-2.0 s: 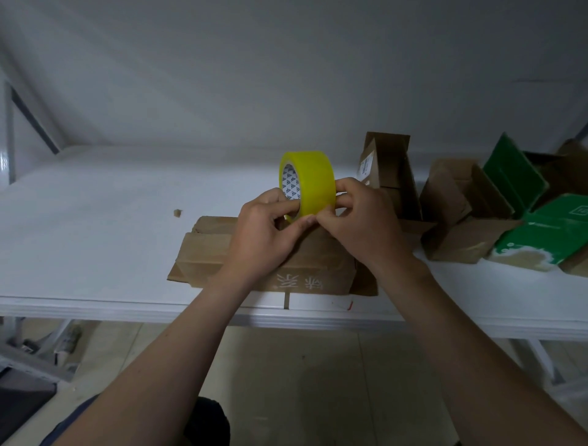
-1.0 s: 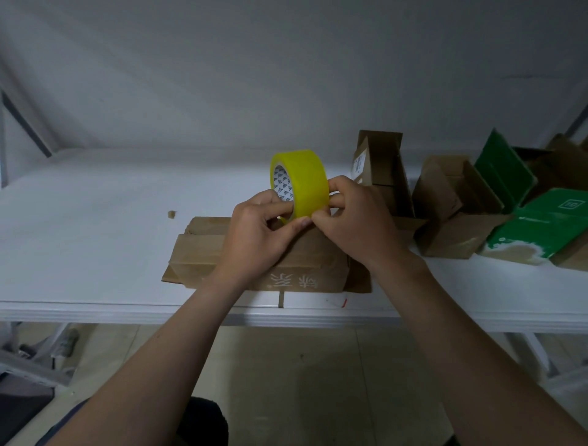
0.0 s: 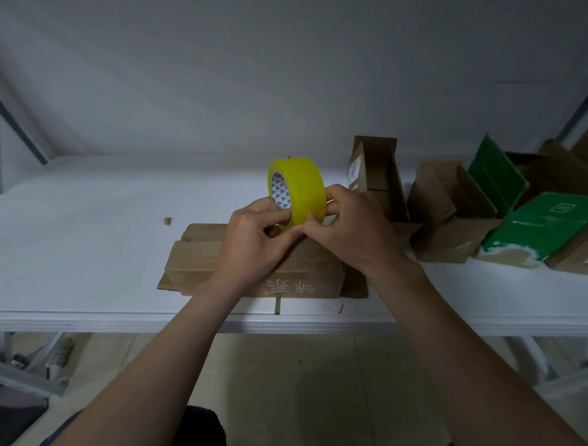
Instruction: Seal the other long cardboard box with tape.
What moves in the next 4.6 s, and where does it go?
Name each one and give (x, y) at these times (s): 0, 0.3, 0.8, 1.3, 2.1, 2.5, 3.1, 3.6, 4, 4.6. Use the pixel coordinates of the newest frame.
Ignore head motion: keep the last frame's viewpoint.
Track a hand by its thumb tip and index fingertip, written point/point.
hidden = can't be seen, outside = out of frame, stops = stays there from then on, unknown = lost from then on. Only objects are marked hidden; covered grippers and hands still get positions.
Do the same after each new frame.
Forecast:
yellow tape roll: (297, 191) (296, 192) (276, 189) (276, 192) (272, 191) (276, 193) (262, 197) stops
left hand: (307, 222)/(302, 211) (308, 226)/(302, 215) (297, 214)/(287, 213) (301, 222)/(292, 212) (295, 213)/(287, 212) (303, 217)/(292, 219) (287, 208)/(283, 219) (279, 200)/(276, 224) (282, 200)/(282, 222) (279, 195)/(282, 211)
right hand: (301, 212)/(314, 204) (317, 207)/(321, 211) (304, 201)/(307, 196) (308, 212)/(308, 214) (305, 198)/(304, 193) (306, 211)/(307, 213) (307, 207)/(306, 206) (298, 197)/(298, 190) (298, 205)/(303, 209) (294, 190)/(299, 174)

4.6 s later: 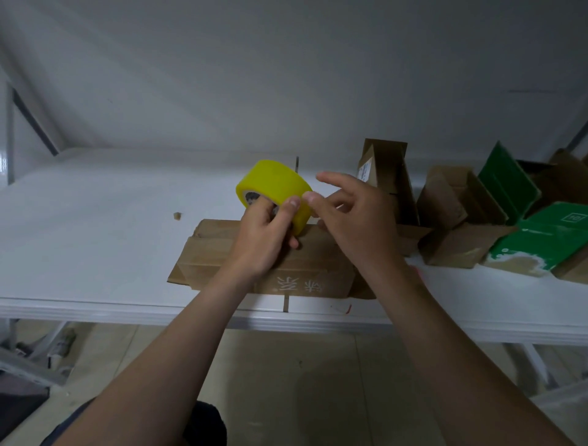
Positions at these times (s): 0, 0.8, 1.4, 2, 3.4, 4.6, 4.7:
yellow tape roll: (275, 194) (283, 194) (281, 195) (286, 196) (288, 195) (295, 194) (286, 193)
left hand: (295, 194)/(296, 210) (298, 193)/(292, 221) (311, 203)/(299, 227) (303, 198)/(302, 238) (301, 192)/(295, 231) (313, 196)/(294, 234) (301, 192)/(290, 229)
right hand: (310, 190)/(314, 174) (316, 196)/(314, 198) (321, 190)/(319, 192) (323, 198)/(327, 203) (333, 185)/(322, 192) (336, 185)/(332, 181) (352, 180)/(349, 163)

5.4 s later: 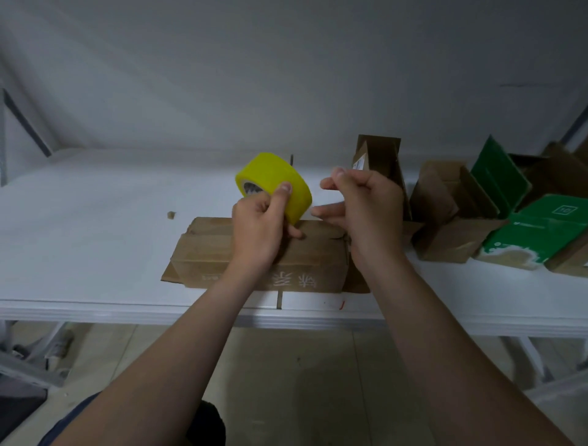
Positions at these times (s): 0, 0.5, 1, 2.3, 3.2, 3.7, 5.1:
yellow tape roll: (274, 188) (259, 187) (275, 195) (309, 206) (307, 204) (324, 194) (306, 221)
left hand: (281, 181)/(288, 221) (244, 169)/(272, 202) (234, 167)/(262, 188) (252, 171)/(265, 172) (263, 177)/(241, 147) (273, 187)/(238, 154) (263, 235)/(275, 241)
right hand: (338, 173)/(332, 177) (314, 181)/(329, 163) (293, 224)/(291, 201) (301, 202)/(308, 204) (293, 223)/(300, 201) (295, 210)/(313, 193) (272, 243)/(290, 234)

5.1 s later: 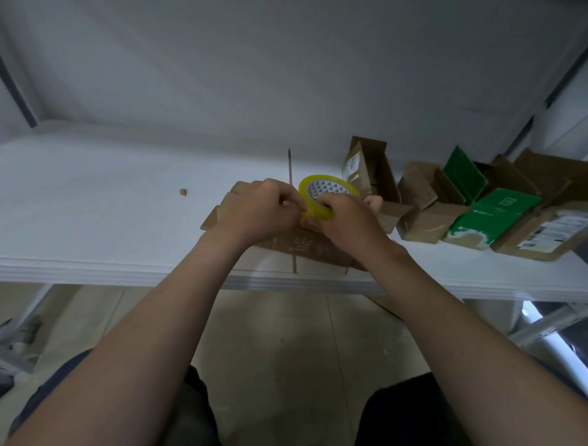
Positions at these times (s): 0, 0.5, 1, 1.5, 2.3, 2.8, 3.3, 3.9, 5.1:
yellow tape roll: (328, 197) (333, 199) (333, 197) (326, 199) (323, 200) (326, 204) (327, 203) (322, 205) (290, 198)
left hand: (295, 205)/(305, 210) (298, 212)/(300, 222) (294, 191)/(277, 196) (289, 197)/(278, 190) (250, 178)/(231, 174) (292, 208)/(282, 199) (298, 209)/(278, 199) (269, 192)/(265, 201) (232, 184)/(227, 198)
right hand: (300, 213)/(311, 208) (312, 215)/(325, 201) (315, 202)/(325, 193) (297, 206)/(318, 189) (293, 209)/(312, 206) (316, 222)/(321, 209) (318, 222)/(321, 205) (309, 225)/(323, 200) (299, 210)/(321, 198)

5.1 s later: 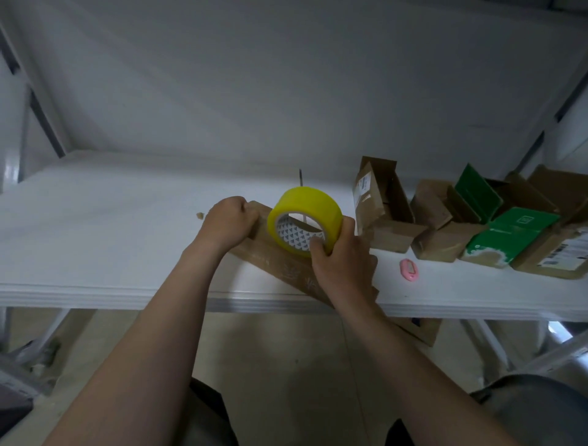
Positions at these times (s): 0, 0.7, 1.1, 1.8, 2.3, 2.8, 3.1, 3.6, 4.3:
yellow tape roll: (305, 222) (315, 218) (330, 214) (311, 217) (310, 217) (309, 217) (308, 217) (301, 219) (301, 219)
left hand: (249, 209)/(244, 222) (246, 227)/(240, 241) (220, 230)/(213, 230) (227, 237)/(212, 243) (236, 246)/(217, 257) (217, 229)/(213, 231) (213, 229)/(209, 233) (232, 249)/(206, 249) (245, 227)/(231, 243)
right hand: (315, 234)/(336, 221) (335, 216)/(333, 203) (353, 213)/(344, 185) (331, 213)/(330, 199) (332, 215)/(331, 197) (331, 215)/(330, 198) (328, 214)/(329, 198) (322, 216)/(322, 197) (322, 218)/(321, 194)

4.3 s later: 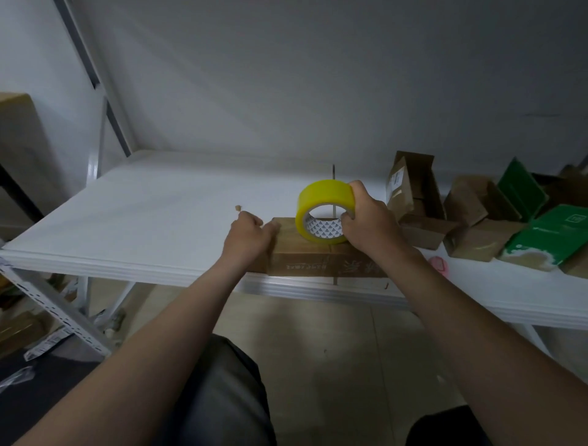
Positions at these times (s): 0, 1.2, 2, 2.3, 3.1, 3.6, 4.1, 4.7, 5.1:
yellow tape roll: (326, 212) (376, 215) (325, 217) (373, 213) (399, 251) (393, 250) (397, 245) (399, 239) (446, 240)
long cardboard box with white printed characters: (328, 248) (336, 249) (297, 251) (296, 251) (303, 250) (301, 249) (300, 243) (305, 241) (346, 246)
small pink box cutter: (438, 267) (438, 267) (438, 267) hidden hidden hidden hidden (452, 256) (385, 205)
left hand: (275, 218)/(263, 232) (274, 218)/(259, 231) (276, 225)/(223, 229) (275, 224)/(224, 229) (283, 223)/(232, 228) (282, 221)/(232, 226) (281, 216)/(231, 223) (286, 217)/(234, 226) (306, 221)/(267, 229)
right hand: (346, 211)/(346, 189) (394, 214)/(405, 208) (343, 219)/(358, 210) (392, 208)/(391, 184) (404, 241)/(406, 213) (391, 246)/(392, 212) (418, 228)/(408, 206) (455, 246)/(460, 266) (382, 205)/(381, 210)

